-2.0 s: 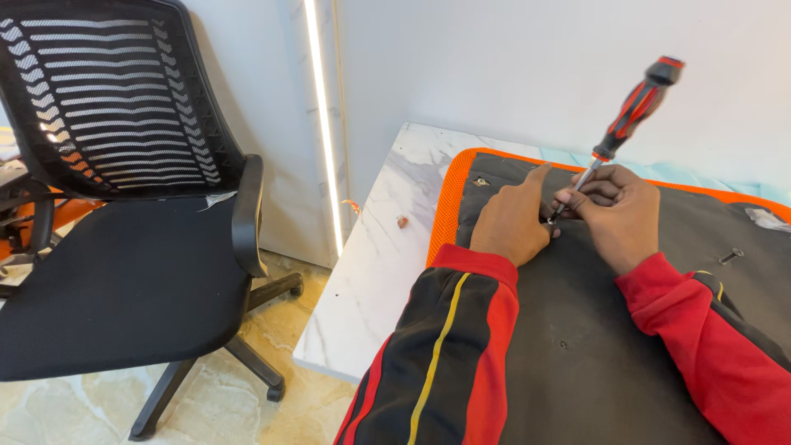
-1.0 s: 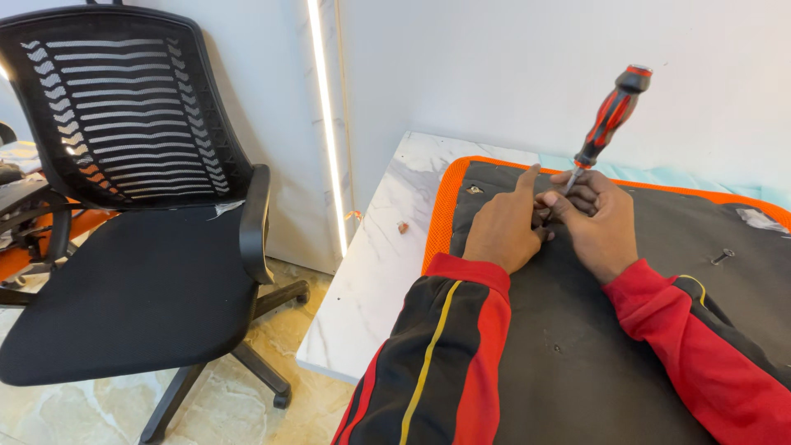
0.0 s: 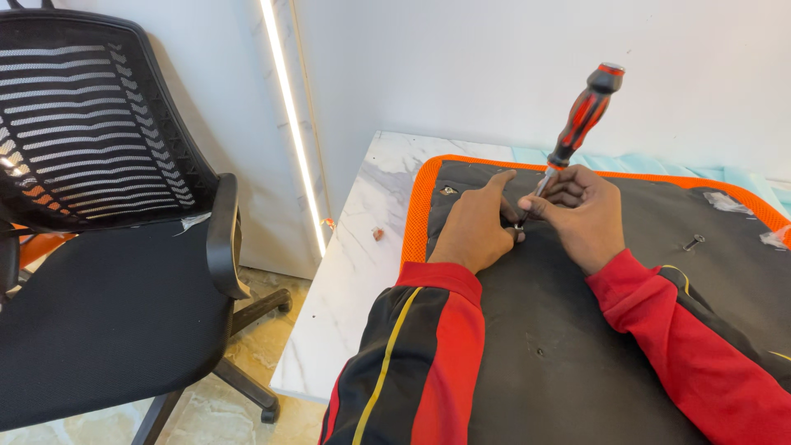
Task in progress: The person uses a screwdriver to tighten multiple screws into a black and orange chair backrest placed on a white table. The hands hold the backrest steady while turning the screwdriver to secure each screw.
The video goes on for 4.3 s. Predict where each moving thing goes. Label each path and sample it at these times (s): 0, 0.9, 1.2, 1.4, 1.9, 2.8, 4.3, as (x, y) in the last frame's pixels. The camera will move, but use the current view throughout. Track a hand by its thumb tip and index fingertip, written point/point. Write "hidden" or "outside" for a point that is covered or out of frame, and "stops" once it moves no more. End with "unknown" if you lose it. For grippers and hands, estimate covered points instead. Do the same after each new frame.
red and black screwdriver: (570, 140) (540, 134) (566, 140) (586, 149) (566, 145) (532, 155) (538, 154)
left hand: (520, 235)/(513, 171) (505, 227)/(507, 172) (505, 227)/(507, 172) (501, 225)/(502, 172) (507, 230)/(506, 175) (525, 235)/(519, 178) (521, 229)/(515, 193)
right hand: (529, 196)/(540, 180) (529, 197)/(525, 187) (529, 198)/(535, 166) (538, 201)/(524, 181) (526, 203)/(536, 192) (534, 211)/(530, 197) (522, 214)/(518, 197)

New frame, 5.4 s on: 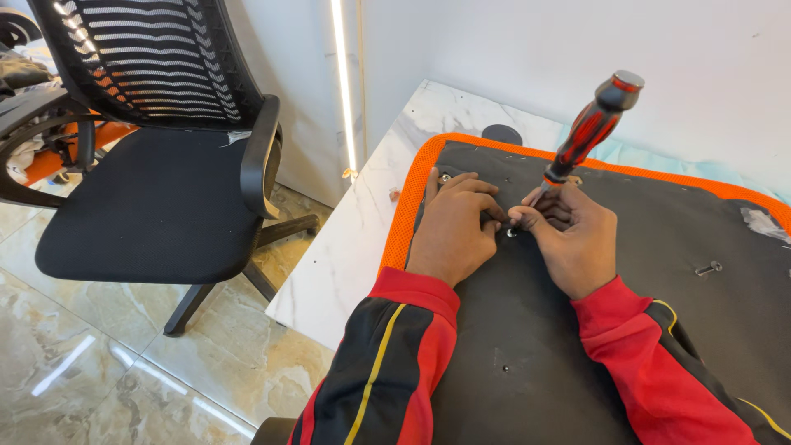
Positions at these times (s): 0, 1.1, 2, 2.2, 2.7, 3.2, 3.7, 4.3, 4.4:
red and black screwdriver: (575, 148) (580, 147) (563, 152) (602, 147) outside outside outside outside outside
small metal screw: (510, 232) (507, 232) (513, 230) (514, 224) (514, 210) stops
small metal screw: (709, 268) (709, 268) (709, 268) (709, 268) (709, 268) (711, 248) (718, 250) (726, 249) (733, 250)
left hand: (490, 225)/(500, 224) (445, 206)/(442, 145) (456, 204)/(444, 164) (503, 228)/(512, 195) (658, 309)/(654, 237) (672, 311)/(669, 233) (693, 317)/(685, 242) (684, 316)/(692, 252) (684, 316)/(689, 253)
right hand: (519, 209)/(527, 203) (526, 205)/(529, 201) (529, 209)/(525, 208) (554, 200)/(556, 194) (753, 207)/(756, 200) (732, 217)/(726, 211) (752, 219)/(742, 215) (712, 216)/(743, 215) (725, 215)/(743, 203)

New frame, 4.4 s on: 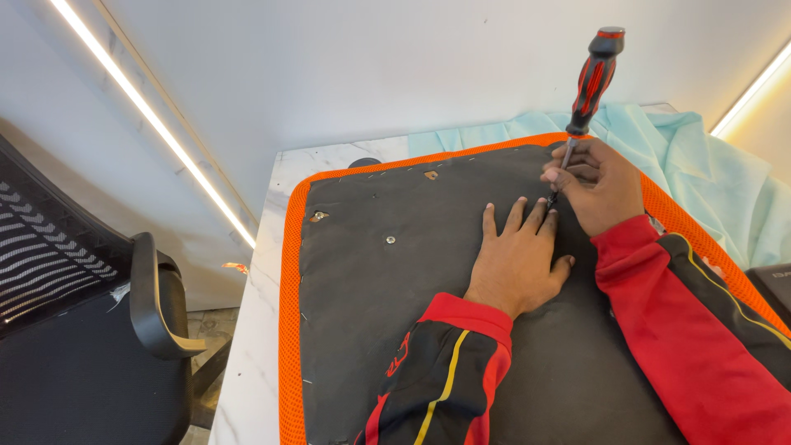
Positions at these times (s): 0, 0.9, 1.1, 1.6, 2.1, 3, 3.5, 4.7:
left hand: (568, 262)/(548, 209) (592, 265)/(552, 204) stops
right hand: (554, 169)/(560, 156) (561, 168)/(555, 156) (555, 169)/(550, 156) (556, 169)/(555, 158) (557, 170)/(559, 160) (555, 172)/(553, 164) (559, 175)/(563, 161) (557, 177)/(547, 167)

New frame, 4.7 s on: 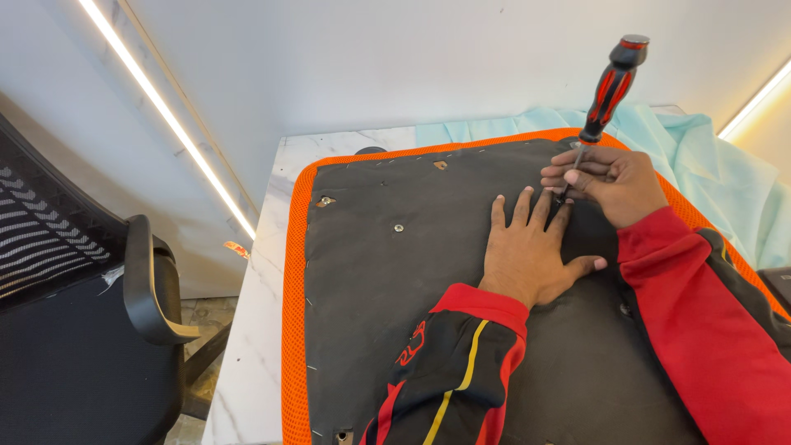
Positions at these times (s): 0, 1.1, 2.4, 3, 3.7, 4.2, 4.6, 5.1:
red and black screwdriver: (598, 117) (602, 114) (617, 126) (609, 121) (600, 121) stops
right hand: (569, 173)/(559, 162) (577, 164)/(571, 150) (582, 173)/(570, 160) (576, 169)/(574, 162) (571, 174)/(579, 164) (574, 171)/(572, 163) stops

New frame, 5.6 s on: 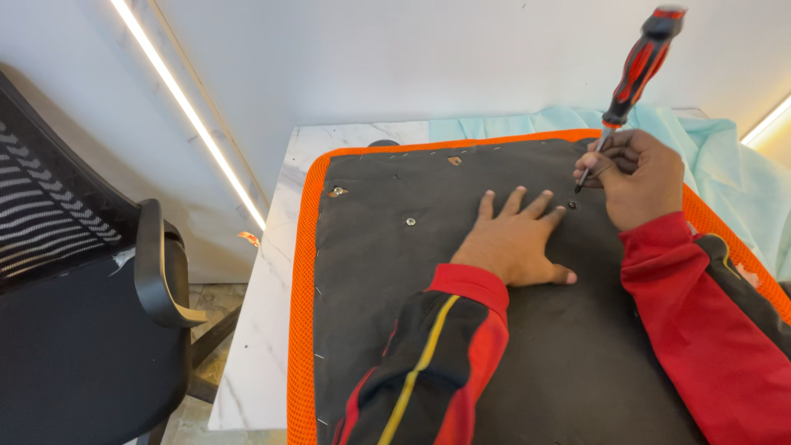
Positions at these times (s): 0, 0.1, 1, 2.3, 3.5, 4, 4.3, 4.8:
red and black screwdriver: (623, 101) (621, 96) (463, 136) (478, 116) (458, 118) (473, 118) stops
small metal screw: (410, 221) (410, 221) (410, 221) (445, 209) stops
left hand: (570, 284)/(559, 210) (498, 265)/(486, 191) (380, 272)/(332, 203) (443, 207)/(437, 201) (444, 213)/(434, 206) stops
right hand: (591, 154)/(596, 149) (573, 149)/(578, 147) (435, 190)/(438, 184) (450, 183)/(459, 166) (451, 186)/(444, 170) (455, 179)/(448, 167) (455, 181)/(449, 168) (462, 182)/(453, 166)

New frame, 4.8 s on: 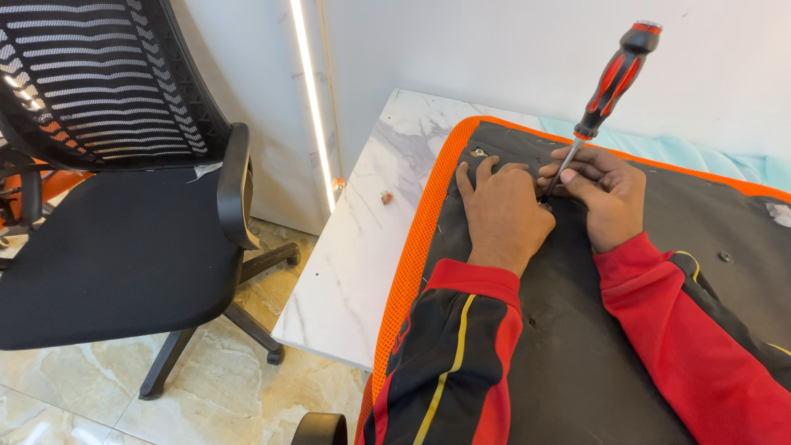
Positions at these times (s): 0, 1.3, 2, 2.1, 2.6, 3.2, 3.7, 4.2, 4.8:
red and black screwdriver: (596, 114) (582, 116) (600, 111) (602, 113) (600, 106) (581, 105) (595, 104) (612, 106) (605, 104)
right hand: (568, 177)/(562, 160) (564, 177)/(560, 158) (555, 170)/(557, 158) (558, 172)/(563, 156) (569, 169)/(567, 151) (551, 168)/(559, 155) (553, 166)/(560, 155) (557, 158)/(566, 151) (557, 161)/(566, 153)

